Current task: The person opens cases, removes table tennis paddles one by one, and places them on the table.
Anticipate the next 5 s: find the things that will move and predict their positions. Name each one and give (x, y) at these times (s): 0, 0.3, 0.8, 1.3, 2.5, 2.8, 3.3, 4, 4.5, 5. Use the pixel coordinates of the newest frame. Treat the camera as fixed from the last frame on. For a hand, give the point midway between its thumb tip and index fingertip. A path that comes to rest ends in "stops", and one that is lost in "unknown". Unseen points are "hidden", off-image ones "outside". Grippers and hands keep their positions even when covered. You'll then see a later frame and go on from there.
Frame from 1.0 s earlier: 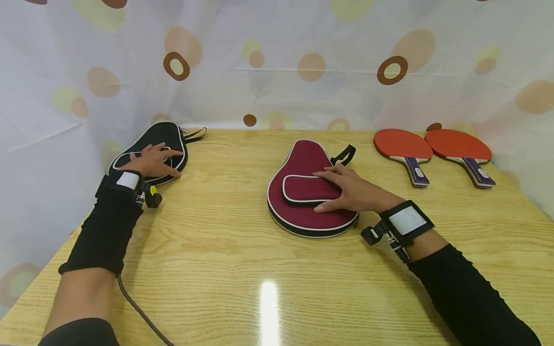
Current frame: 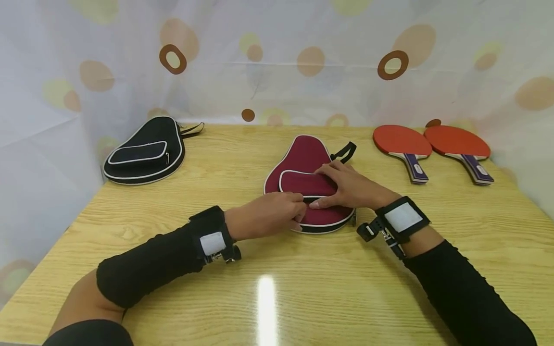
maroon paddle case: (309, 186) (306, 185) (302, 182) (303, 181) (302, 177) (303, 175) (305, 172) (308, 168) stops
left hand: (303, 226) (291, 223) (275, 212) (266, 201) (259, 180) (256, 173) (267, 175) (269, 167) (263, 184) (271, 196)
right hand: (318, 189) (315, 188) (312, 187) (310, 189) (304, 188) (298, 186) (293, 180) (291, 179) (293, 184) (287, 168)

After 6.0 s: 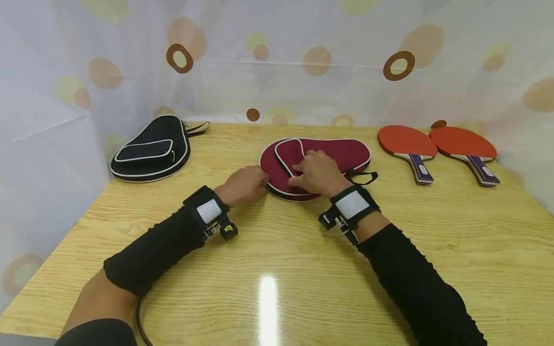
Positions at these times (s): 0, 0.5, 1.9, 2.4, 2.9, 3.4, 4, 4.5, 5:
left hand: (268, 190) (269, 189) (274, 193) (273, 193) (274, 193) (275, 192) (275, 193) stops
right hand: (298, 175) (308, 177) (297, 170) (302, 170) (314, 171) (320, 173) (320, 174) (294, 170) (294, 173)

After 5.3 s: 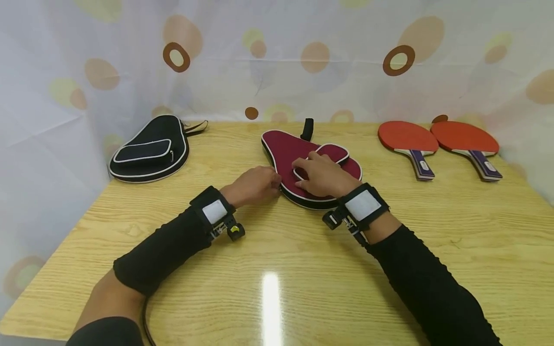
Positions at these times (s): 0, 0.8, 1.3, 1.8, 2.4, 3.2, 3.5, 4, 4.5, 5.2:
maroon paddle case: (312, 170) (310, 172) (311, 170) (312, 169) (314, 168) (320, 164) (322, 163) (326, 161) (326, 161) (320, 160)
left hand: (282, 191) (279, 184) (278, 186) (278, 186) (274, 186) (266, 191) (274, 195) (282, 201) (295, 201) (290, 200)
right hand: (300, 176) (315, 179) (319, 176) (322, 167) (322, 165) (333, 160) (336, 155) (318, 162) (308, 166) (311, 170)

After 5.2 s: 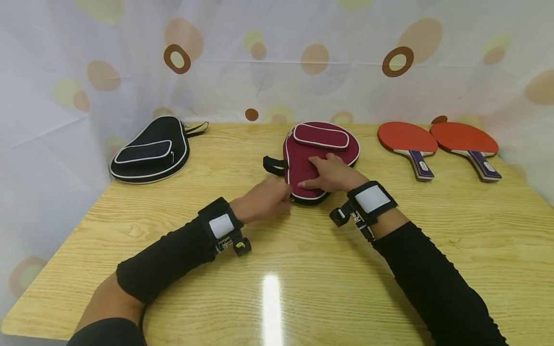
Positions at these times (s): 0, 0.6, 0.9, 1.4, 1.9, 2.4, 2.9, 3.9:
left hand: (290, 201) (293, 198) (295, 201) (302, 200) (302, 203) (309, 193) (310, 197) (305, 192)
right hand: (311, 171) (315, 173) (315, 171) (327, 164) (333, 153) (336, 152) (335, 155) (331, 167)

